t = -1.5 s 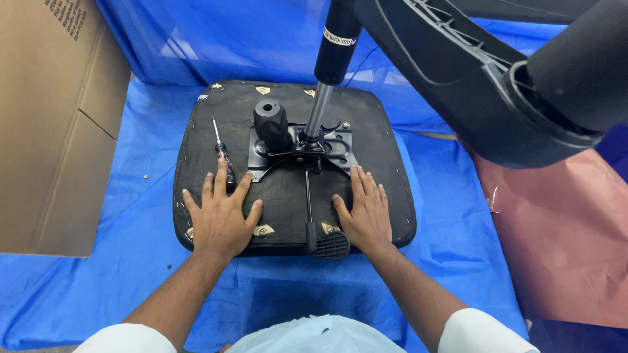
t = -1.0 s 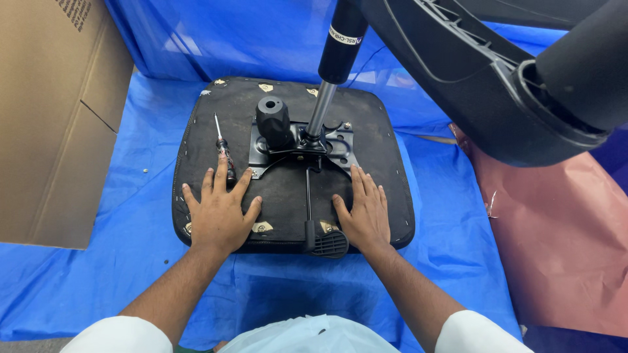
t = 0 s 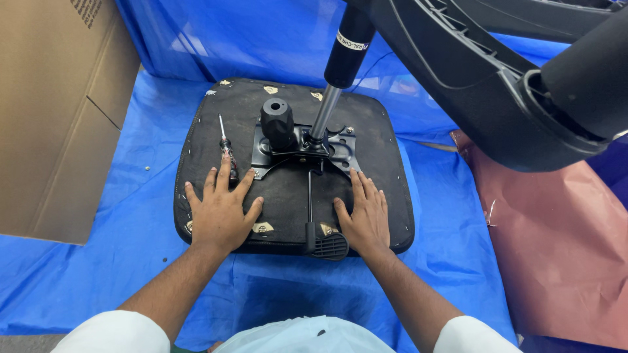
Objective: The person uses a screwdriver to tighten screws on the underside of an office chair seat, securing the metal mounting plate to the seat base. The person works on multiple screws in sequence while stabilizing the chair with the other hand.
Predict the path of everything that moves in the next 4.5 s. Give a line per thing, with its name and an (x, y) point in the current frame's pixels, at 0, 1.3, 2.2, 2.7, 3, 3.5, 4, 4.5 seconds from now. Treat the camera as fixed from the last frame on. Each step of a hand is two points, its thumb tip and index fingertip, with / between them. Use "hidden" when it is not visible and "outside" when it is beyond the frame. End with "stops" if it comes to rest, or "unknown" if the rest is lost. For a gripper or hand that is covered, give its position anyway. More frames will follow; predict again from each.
screwdriver with dark handle: (226, 148) (227, 148) (232, 144) (237, 138) (240, 137) (246, 135) (245, 144) (244, 145)
left hand: (259, 201)/(250, 171) (239, 174)/(239, 156) (241, 135)/(238, 147) (246, 131)/(240, 147) (257, 129)/(238, 149) (263, 122)/(248, 100) (247, 114)/(240, 115) (246, 112)/(238, 114)
right hand: (337, 200)/(355, 169) (342, 202)/(349, 176) (267, 196)/(256, 173) (273, 200)/(257, 175) stops

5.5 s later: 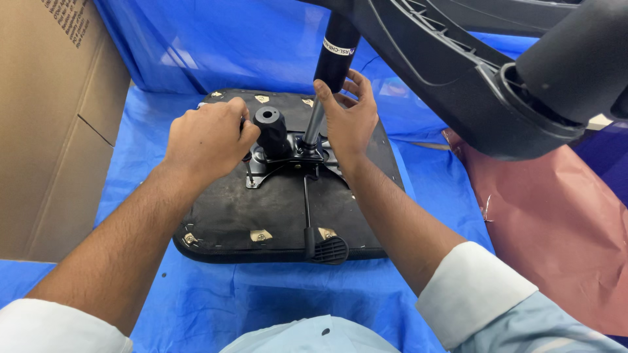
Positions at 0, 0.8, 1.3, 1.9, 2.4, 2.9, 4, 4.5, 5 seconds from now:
screwdriver with dark handle: (245, 153) (248, 154) (244, 154) (244, 147) (248, 141) (247, 138) (239, 142) stops
left hand: (247, 125)/(239, 127) (249, 124)/(242, 126) (246, 122)/(240, 121) (244, 119)/(238, 121) (249, 120)/(243, 120) (260, 116)/(241, 119) (239, 116)/(229, 121) (236, 116)/(226, 112) (237, 117)/(224, 120)
right hand: (316, 84)/(344, 74) (317, 81)/(341, 68) (322, 88)/(335, 67) (265, 200)/(256, 185) (263, 210)/(247, 184) stops

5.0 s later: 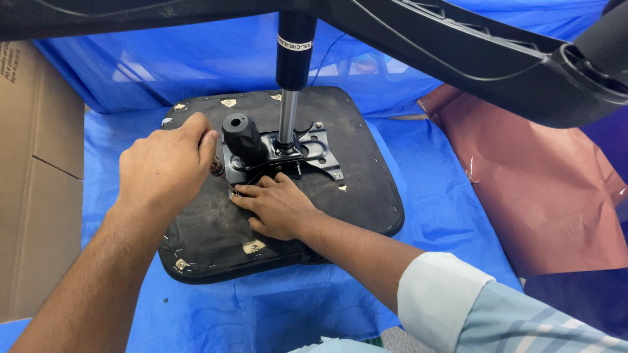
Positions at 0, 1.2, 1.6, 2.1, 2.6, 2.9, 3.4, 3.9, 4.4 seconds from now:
left hand: (208, 139)/(196, 144) (206, 139)/(195, 133) (204, 132)/(192, 137) (207, 134)/(197, 139) (212, 128)/(197, 140) (212, 133)/(204, 135) (211, 132)/(202, 135) (208, 131)/(198, 135) (203, 141)/(202, 114)

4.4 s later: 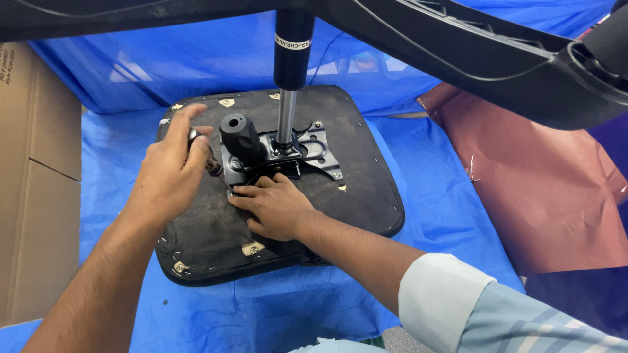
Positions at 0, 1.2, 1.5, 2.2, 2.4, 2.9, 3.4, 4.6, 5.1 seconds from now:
left hand: (201, 141)/(199, 113) (202, 138)/(204, 121) (214, 138)/(192, 127) (203, 135)/(189, 145) (203, 134)/(194, 135) (205, 135)/(200, 135) (218, 133)/(211, 135) (204, 136)/(194, 142) (209, 135)/(199, 136)

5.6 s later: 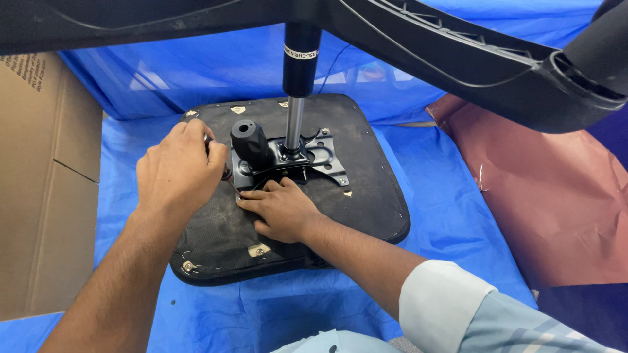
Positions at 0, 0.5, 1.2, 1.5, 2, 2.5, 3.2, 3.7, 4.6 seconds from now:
left hand: (216, 141)/(206, 137) (211, 135)/(203, 139) (217, 139)/(204, 149) (212, 141)/(210, 137) (211, 141)/(201, 149) (214, 141)/(203, 150) (210, 143)/(204, 142) stops

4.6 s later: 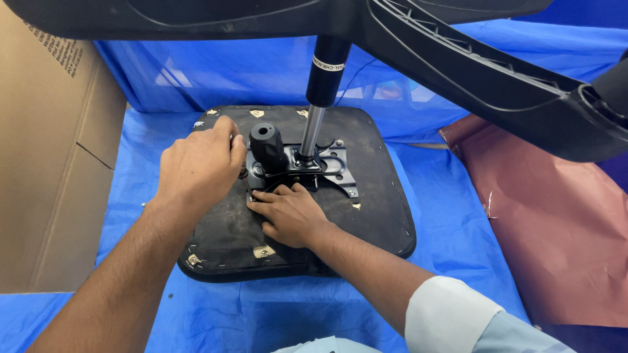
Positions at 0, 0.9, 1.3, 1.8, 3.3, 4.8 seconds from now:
left hand: (239, 138)/(228, 140) (239, 140)/(229, 145) (243, 138)/(234, 143) (247, 141)/(237, 139) (243, 131)/(228, 138) (245, 128)/(240, 129)

